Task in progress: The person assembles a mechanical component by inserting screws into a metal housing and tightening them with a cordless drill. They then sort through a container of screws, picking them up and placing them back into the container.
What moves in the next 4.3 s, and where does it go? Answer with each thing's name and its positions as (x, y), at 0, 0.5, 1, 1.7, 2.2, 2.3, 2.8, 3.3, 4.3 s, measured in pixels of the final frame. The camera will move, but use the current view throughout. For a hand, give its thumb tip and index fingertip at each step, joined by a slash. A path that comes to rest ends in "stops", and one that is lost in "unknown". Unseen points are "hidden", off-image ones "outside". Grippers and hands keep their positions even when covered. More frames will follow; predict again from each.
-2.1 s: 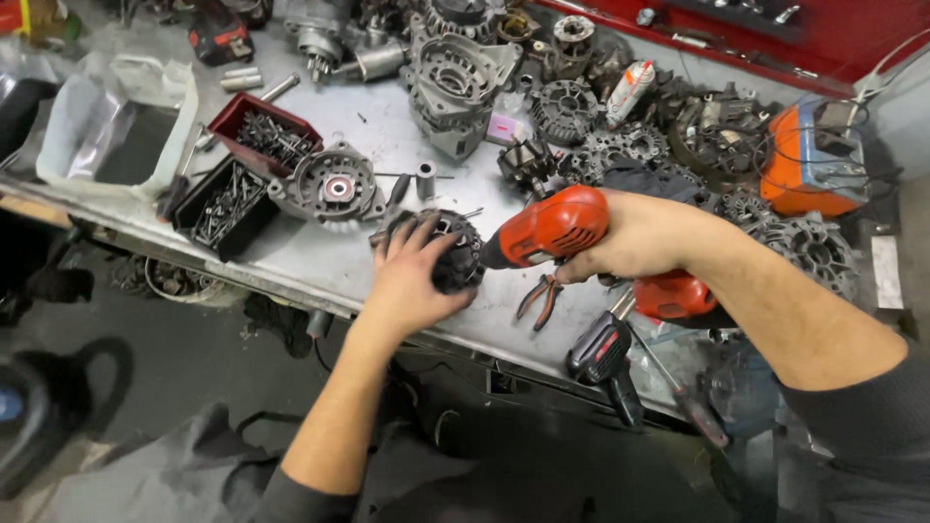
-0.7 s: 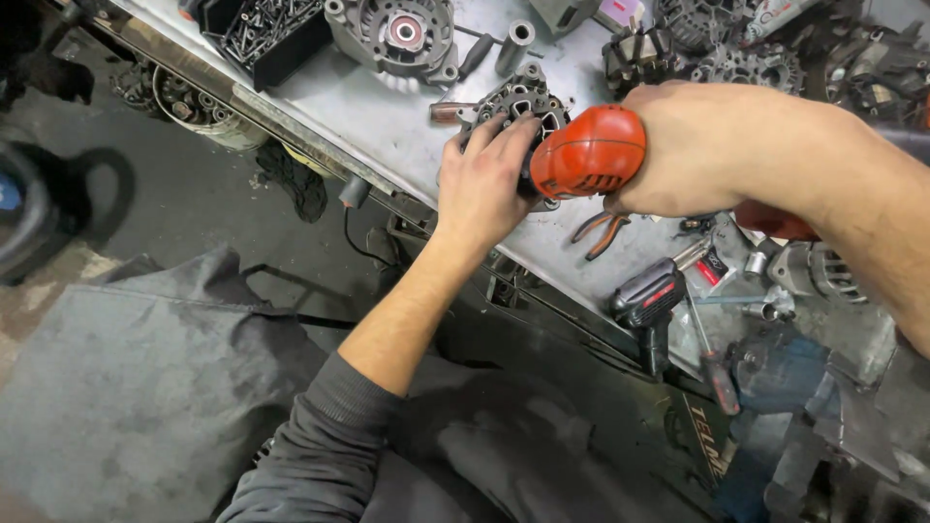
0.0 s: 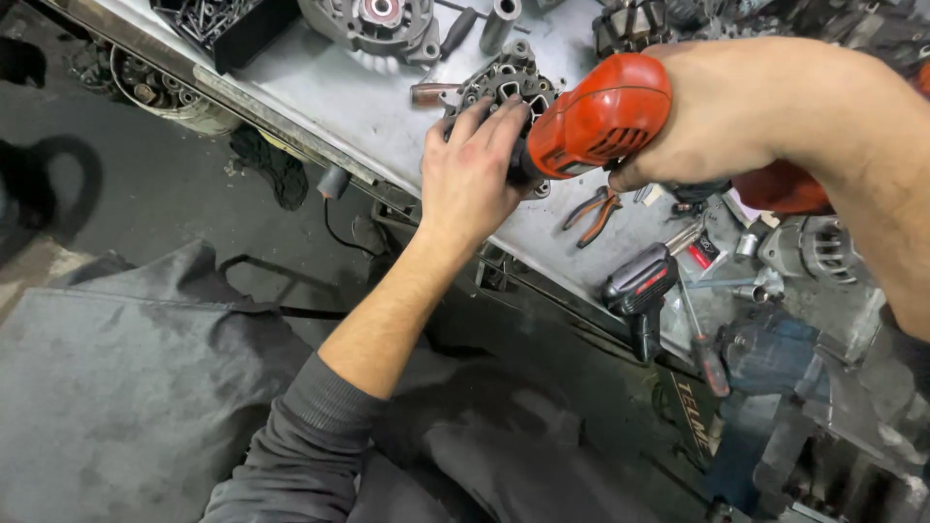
orange cordless drill: (622, 122) (613, 123) (616, 127) (616, 130) (620, 130) (618, 129) (615, 109) (660, 118) (695, 115)
alternator with black rear electronics: (504, 116) (498, 107) (491, 102) (491, 100) (493, 102) (490, 102) (490, 100) (494, 108) (474, 104)
left hand: (513, 178)/(519, 107) (516, 180)/(520, 102) (527, 178)/(515, 102) (527, 178)/(516, 103) (527, 177)/(515, 103) (527, 177)/(514, 103) (533, 172)/(513, 97) (499, 180)/(507, 104) (522, 182)/(491, 94)
right hand: (614, 198)/(592, 149) (620, 176)/(613, 131) (616, 171)/(617, 129) (623, 171)/(618, 128) (623, 174)/(616, 128) (617, 174)/(611, 130) (611, 174)/(596, 114) (615, 180)/(596, 132) (631, 149)/(613, 112)

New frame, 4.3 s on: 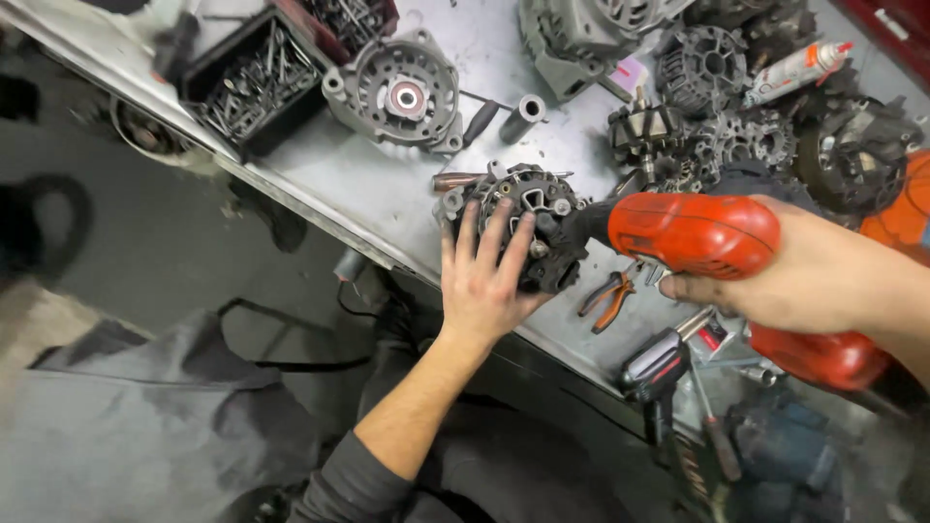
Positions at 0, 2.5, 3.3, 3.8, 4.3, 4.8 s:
orange cordless drill: (727, 254) (595, 88) stops
alternator with black rear electronics: (517, 225) (545, 222) stops
black bin of screws: (256, 87) (251, 27) (261, 51) (269, 65) (253, 42) (263, 47)
left hand: (553, 287)/(532, 214) (229, 52)/outside (254, 28)/outside (254, 38)/(247, 18) (252, 69)/outside (254, 107)/outside

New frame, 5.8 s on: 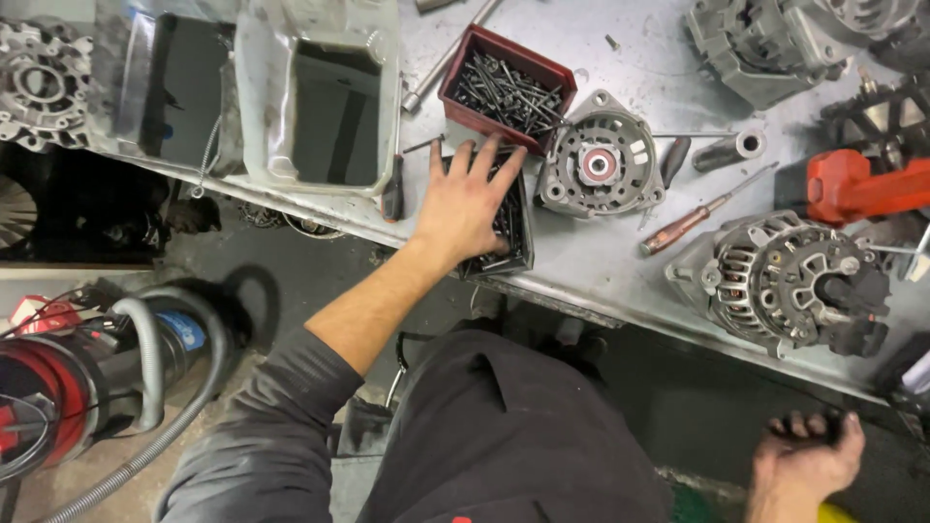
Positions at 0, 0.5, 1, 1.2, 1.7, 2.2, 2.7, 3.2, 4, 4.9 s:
left hand: (500, 254)/(520, 145) (488, 279)/(532, 164) (485, 243)/(529, 163) (493, 233)/(520, 163) (496, 231)/(527, 153) (485, 252)/(531, 167) (505, 186)/(502, 144) (484, 169)/(481, 155) (480, 173)/(478, 159) (476, 172)/(474, 160)
right hand: (852, 425)/(834, 427) (838, 413)/(819, 415) (819, 406)/(797, 412) (815, 404)/(795, 412) (804, 401)/(788, 408) (796, 396)/(782, 400) (602, 320)/(611, 309) (479, 263)/(500, 259) (468, 258)/(485, 255) (502, 270)/(515, 261)

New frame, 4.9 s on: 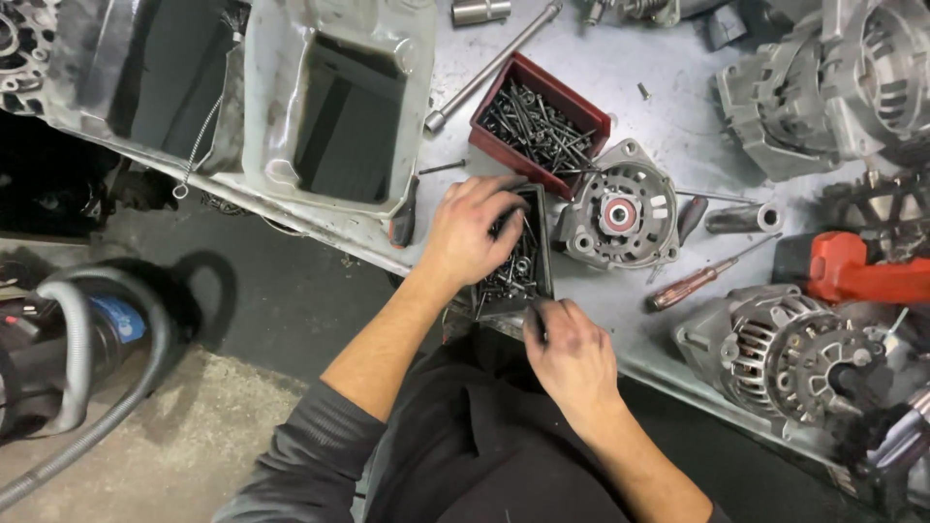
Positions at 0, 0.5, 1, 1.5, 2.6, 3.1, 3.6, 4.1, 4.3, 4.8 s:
left hand: (519, 218)/(517, 205) (519, 220)/(517, 204) (514, 225)/(512, 210) (516, 226)/(515, 211) (516, 228)/(514, 214) (514, 226)/(511, 213) (517, 225)/(515, 212) (518, 222)/(516, 211) (516, 219)/(514, 208) (488, 203)/(506, 182)
right hand: (526, 319)/(540, 310) (531, 322)/(543, 311) (529, 327)/(542, 313) (528, 331)/(542, 315) (508, 329)/(520, 315) (518, 316)/(529, 308) (513, 301)/(522, 294) (516, 291)/(529, 284) (513, 289)/(522, 283) (510, 292)/(517, 289)

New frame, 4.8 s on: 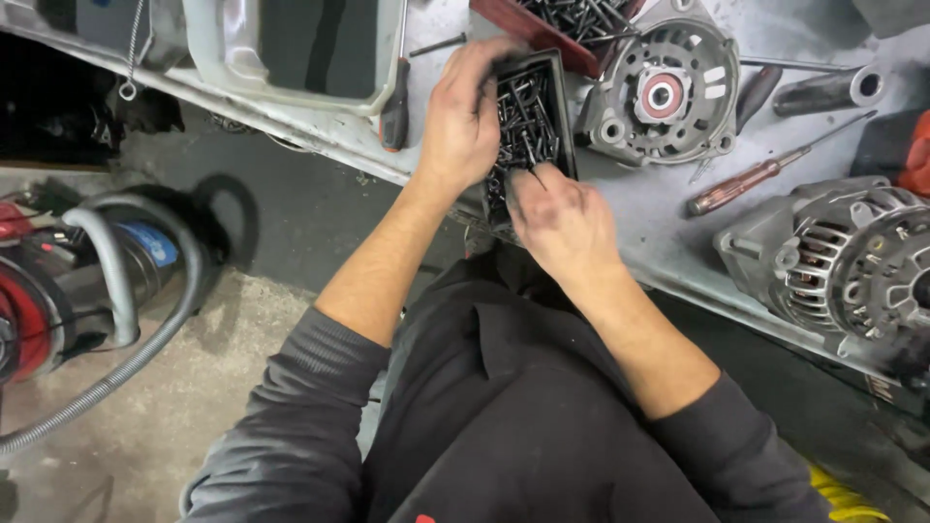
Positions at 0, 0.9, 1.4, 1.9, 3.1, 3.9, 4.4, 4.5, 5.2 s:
black bin of screws: (526, 137) (523, 136) (510, 128) (505, 128) (499, 134) (501, 131) (504, 124) (504, 130) (508, 136)
left hand: (492, 78)/(513, 44) (485, 89)/(512, 64) (448, 64)/(469, 45) (452, 89)/(460, 67) (449, 92)/(461, 73) (451, 93)/(461, 71) (456, 89)/(461, 62) (459, 96)/(463, 63) (542, 152)/(504, 109)
right hand: (522, 193)/(531, 188) (529, 201)/(533, 197) (530, 192)/(536, 189) (513, 136)/(515, 126) (506, 129)/(514, 130) (484, 104)/(495, 101) (528, 116)/(537, 114) (534, 125)/(539, 119) (645, 285)/(654, 269)

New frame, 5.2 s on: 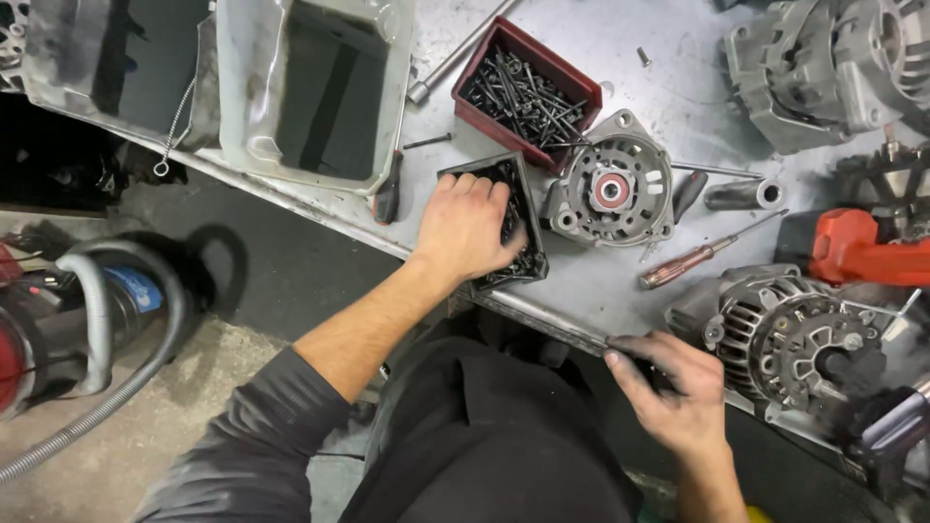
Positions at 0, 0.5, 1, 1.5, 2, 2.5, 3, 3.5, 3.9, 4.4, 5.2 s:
black bin of screws: (497, 221) (493, 223) (511, 234) (514, 245) (505, 247) (481, 225) (476, 229) (478, 228) (484, 224) (488, 218) (486, 226)
long thin screw: (593, 343) (618, 375) (629, 396) (679, 426) (590, 357) hidden hidden hidden hidden hidden hidden
left hand: (526, 234)/(494, 198) (502, 253)/(495, 239) (506, 229)/(503, 191) (511, 244)/(491, 236) (441, 234)/(444, 211) (428, 215)/(423, 189) (430, 216)/(429, 192) (432, 217)/(430, 192) (433, 214)/(432, 190) (437, 211)/(434, 186) (432, 218)/(431, 193)
right hand: (613, 355)/(620, 341) (638, 394)/(648, 377) (649, 415)/(657, 398) (695, 450)/(701, 430) (609, 372)/(615, 358) (463, 212)/(474, 205) (465, 222)/(480, 212) (466, 209)/(480, 201) (480, 201)/(490, 191) (464, 204)/(475, 194) (467, 212)/(480, 208)

